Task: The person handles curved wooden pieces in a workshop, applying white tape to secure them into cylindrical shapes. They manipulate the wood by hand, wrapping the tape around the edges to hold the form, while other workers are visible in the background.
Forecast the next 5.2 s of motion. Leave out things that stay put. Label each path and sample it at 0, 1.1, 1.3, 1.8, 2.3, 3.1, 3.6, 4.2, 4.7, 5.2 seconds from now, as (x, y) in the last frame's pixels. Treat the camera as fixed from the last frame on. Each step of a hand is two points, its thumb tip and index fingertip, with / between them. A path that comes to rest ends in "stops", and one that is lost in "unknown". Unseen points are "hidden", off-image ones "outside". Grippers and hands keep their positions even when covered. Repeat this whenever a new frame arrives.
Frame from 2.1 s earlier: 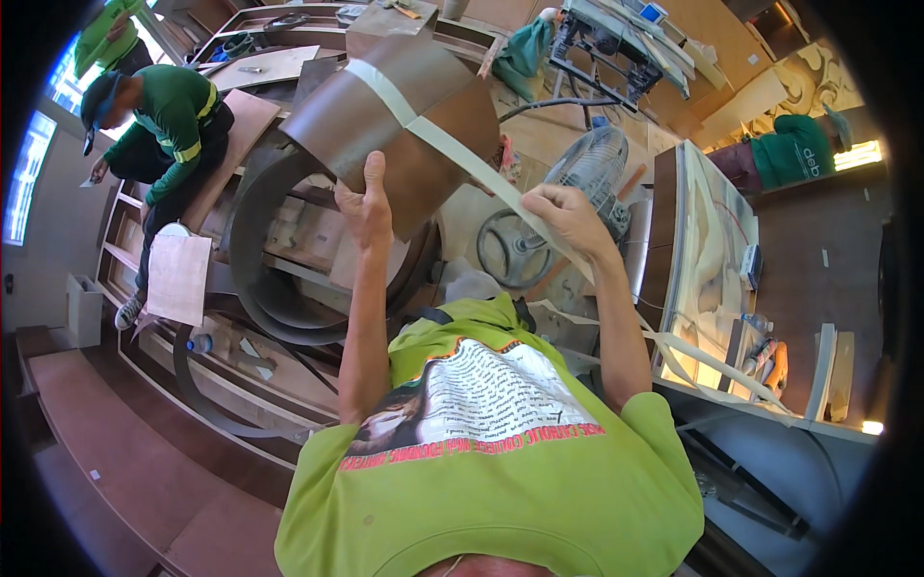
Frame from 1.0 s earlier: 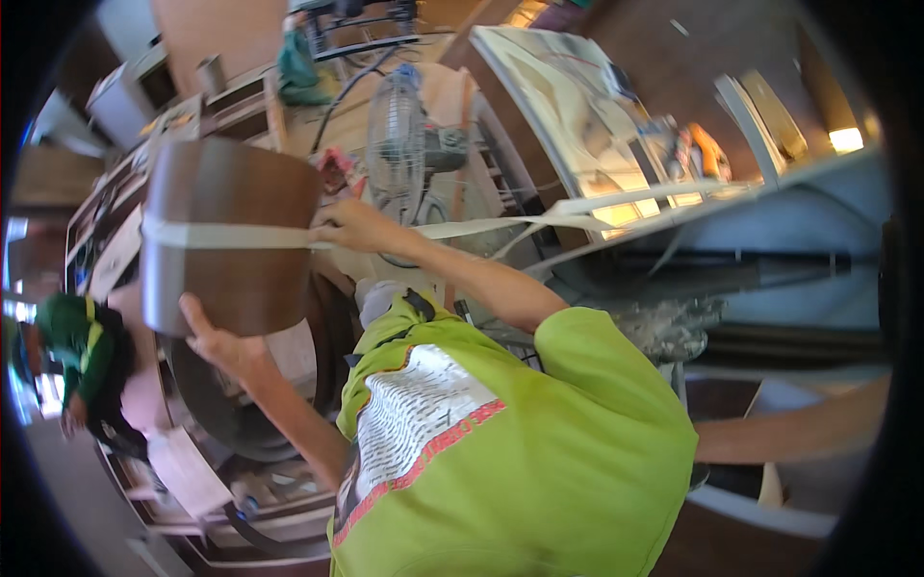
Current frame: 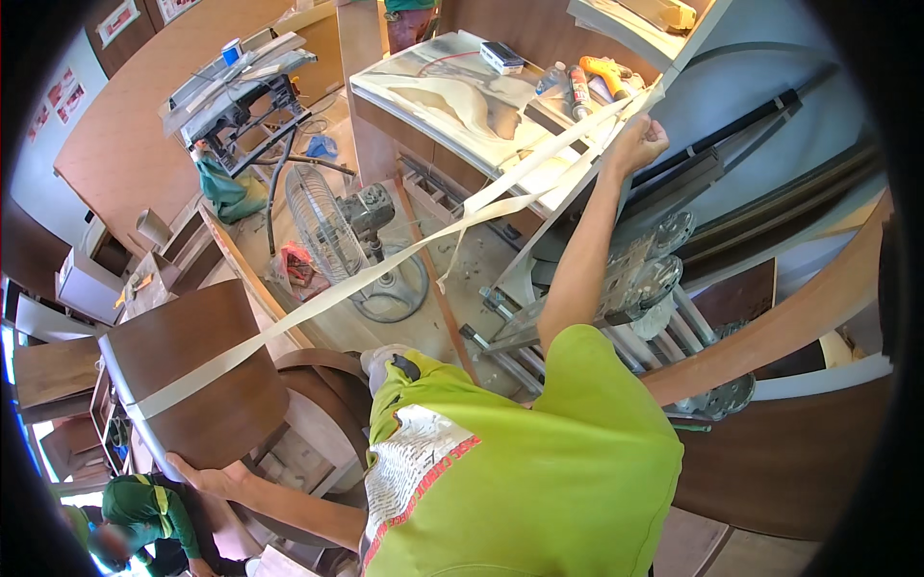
short rolled brown laminate sheet: (195, 375) (181, 438) (166, 430) (165, 425) (169, 455) (266, 441) (277, 435) (298, 434) (326, 435) (333, 446)
long strip of white masking tape: (383, 270) (298, 353) (231, 380) (194, 401) (210, 401) (275, 376) (287, 354) (258, 361) (293, 337) (292, 349)
left hand: (168, 455)/(168, 435) (170, 519)/(165, 497) (155, 518)/(149, 494) (146, 514)/(139, 491) (153, 541)/(145, 520) (291, 522)/(276, 500) (325, 529)/(319, 513) (330, 505)/(325, 492) (347, 516)/(353, 511) (334, 527)/(349, 526)
right hand: (647, 116)/(652, 125) (503, 213)/(502, 205) (505, 241)/(499, 232) (264, 377)/(243, 358) (284, 380)/(286, 382) (210, 325)/(196, 334) (181, 309)/(174, 316) (240, 344)/(217, 335) (289, 325)/(263, 323) (289, 339)/(292, 338)

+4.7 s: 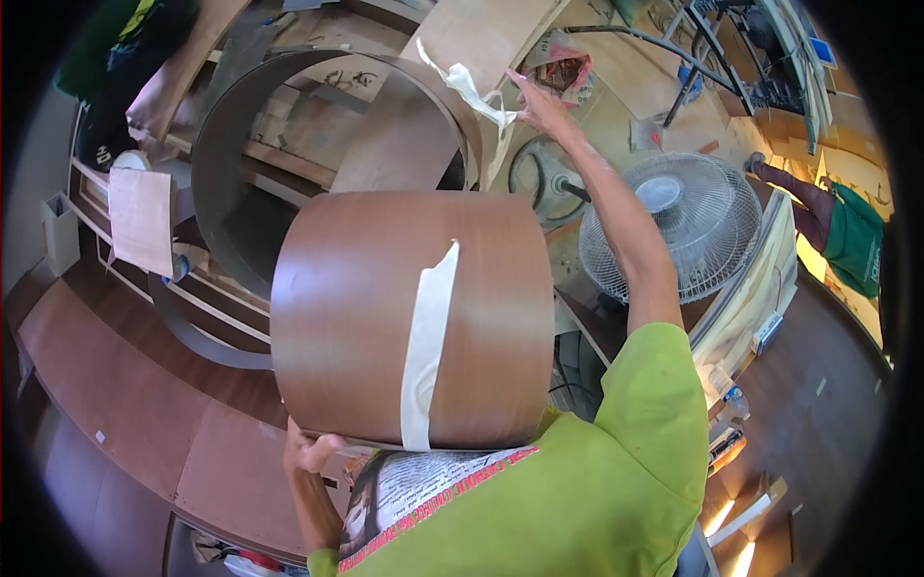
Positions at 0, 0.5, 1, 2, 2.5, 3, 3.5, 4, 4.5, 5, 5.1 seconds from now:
short rolled brown laminate sheet: (413, 317) (394, 316) (393, 313) (383, 313) (377, 311) (371, 301) (390, 305) (400, 304) (464, 300) (447, 304) (450, 312)
long strip of white masking tape: (498, 123) (482, 128) (494, 139) (481, 139) (483, 148) (485, 147) (490, 136) (504, 120) (505, 71) (434, 42) (435, 40)
left hand: (341, 444)/(340, 423) (314, 441)/(318, 429) (315, 439)/(314, 423) (308, 448)/(298, 393) (299, 444)/(288, 391) (287, 430)/(283, 382) (302, 429)/(303, 381) (320, 417)/(327, 381) (366, 412)/(367, 385) (380, 401)/(382, 378) (387, 405)/(392, 383)
right hand: (514, 115)/(509, 73) (498, 123)/(497, 123) (484, 149)/(486, 147) (483, 150)/(494, 141) (482, 157)/(483, 161) (481, 158)/(485, 166) (483, 147)/(483, 155) (513, 133)/(508, 135) (511, 54)/(513, 64) (438, 40)/(449, 44) (438, 54)/(449, 43)

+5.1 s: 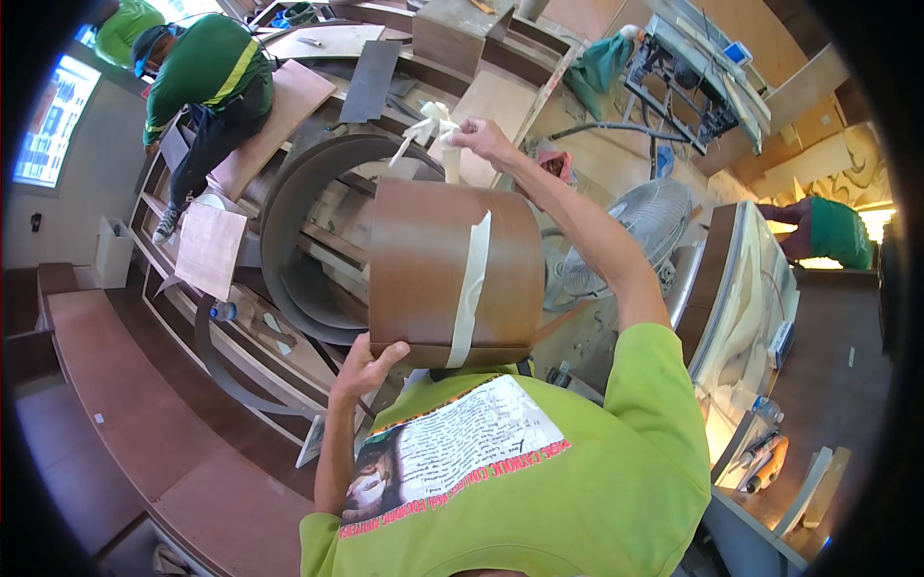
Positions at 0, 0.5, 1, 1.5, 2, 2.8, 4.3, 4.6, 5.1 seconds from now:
short rolled brown laminate sheet: (455, 271) (432, 290) (416, 285) (405, 275) (410, 254) (376, 204) (334, 162) (362, 138) (503, 76)
long strip of white masking tape: (445, 133) (421, 142) (389, 146) (414, 264) (422, 235) (391, 185) (371, 122) (467, 92) hidden
left hand: (406, 346)/(412, 339) (392, 350)/(400, 341) (382, 337)/(391, 325) (368, 299)/(375, 281) (364, 271)/(374, 254) (318, 243)/(316, 217) (359, 206)/(343, 194) (454, 197)/(455, 191) (521, 156)/(523, 146)
right hand: (447, 140)/(453, 135) (421, 141)/(420, 123) (390, 142)/(384, 108) (401, 267)/(384, 252) (439, 244)/(426, 230) (432, 249)/(432, 241) (426, 222)/(444, 173) (443, 164)/(465, 142) (537, 138)/(532, 140)

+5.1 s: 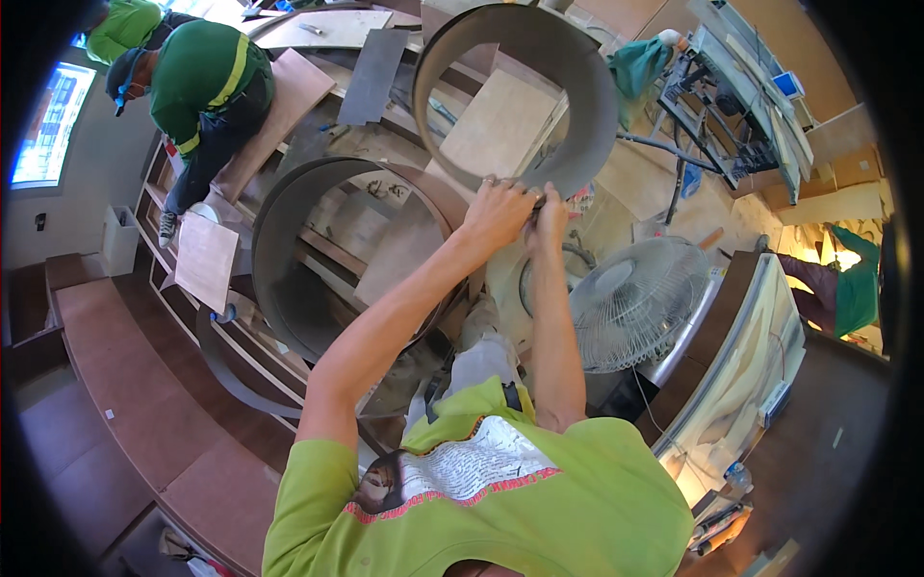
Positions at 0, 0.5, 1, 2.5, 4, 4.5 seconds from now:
short rolled brown laminate sheet: (514, 104) (489, 118) (488, 129) (461, 137) stops
wide rolled brown laminate sheet: (364, 260) (364, 260) (364, 260) (351, 254) (402, 254) (424, 285)
left hand: (522, 211)/(526, 198) (436, 297)/(428, 278) (440, 333)/(429, 317) (416, 333)/(415, 325) (338, 484)/(329, 479) (307, 508)/(306, 482)
right hand: (546, 183)/(540, 185) (513, 158)/(512, 158) (517, 166)/(524, 177) (419, 237)/(435, 215) (278, 196)/(287, 175) (331, 341)/(334, 315)

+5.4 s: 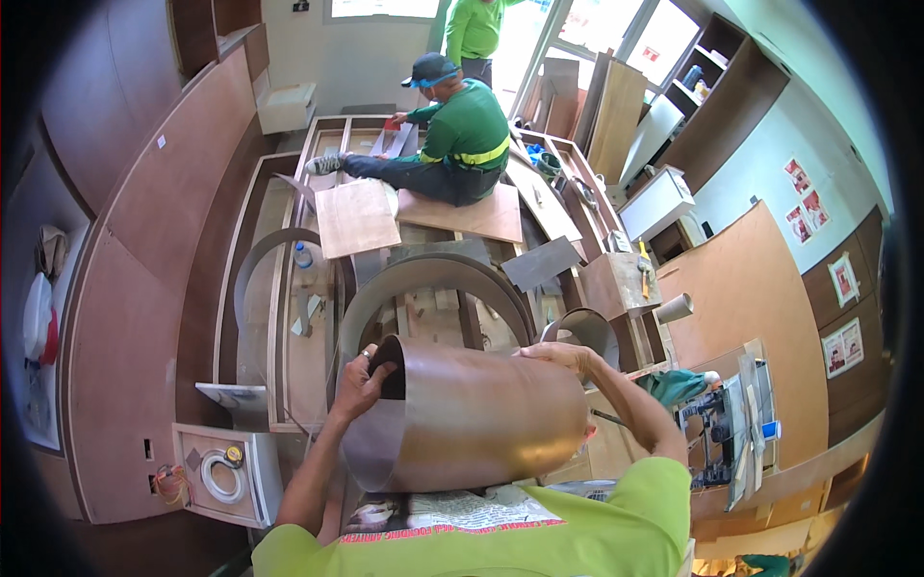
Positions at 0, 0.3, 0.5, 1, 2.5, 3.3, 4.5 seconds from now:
wide rolled brown laminate sheet: (465, 415) (458, 408) (458, 409) (455, 408) (429, 396) (413, 348) (476, 336)
left hand: (392, 364)/(388, 359) (377, 373)/(373, 366) (373, 391)/(369, 384) (375, 411)/(364, 400) (365, 424)/(366, 419) (321, 372)/(335, 379) (421, 312)/(419, 295)
right hand: (522, 355)/(507, 365) (521, 380)/(508, 380) (522, 400)/(511, 395) (511, 409)/(507, 399) (487, 447)/(486, 430) (478, 376)/(476, 367) (572, 318)/(552, 319)

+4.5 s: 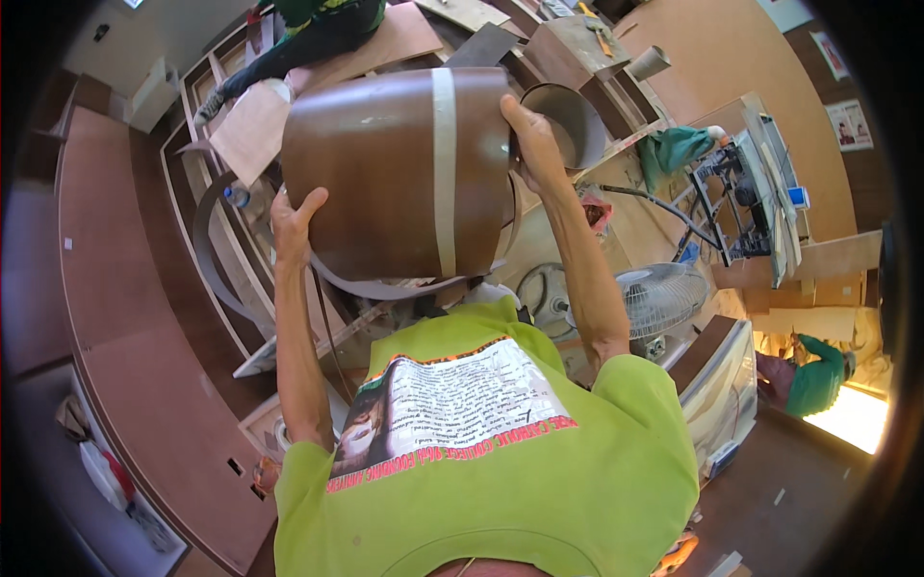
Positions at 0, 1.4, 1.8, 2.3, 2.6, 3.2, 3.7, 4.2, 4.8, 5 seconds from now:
wide rolled brown laminate sheet: (397, 176) (388, 219) (398, 223) (408, 191) (421, 169) (438, 174) (435, 213) (437, 202) (437, 196) (438, 189)
left hand: (323, 187)/(317, 170) (309, 230)/(308, 201) (319, 229)/(321, 205) (324, 196)/(321, 164) (320, 200)/(318, 152) (362, 206)/(375, 198) (382, 277)/(387, 266) (364, 241)/(383, 239) (349, 171)/(362, 169) (352, 156)/(368, 158)
right hand: (507, 100)/(483, 111) (466, 180)/(453, 175) (477, 181)/(463, 174) (504, 143)/(496, 129) (540, 121)/(535, 110) (559, 110)/(547, 103) (548, 172)/(552, 178) (546, 157)/(551, 187) (537, 145)/(538, 158) (528, 156)/(529, 157)

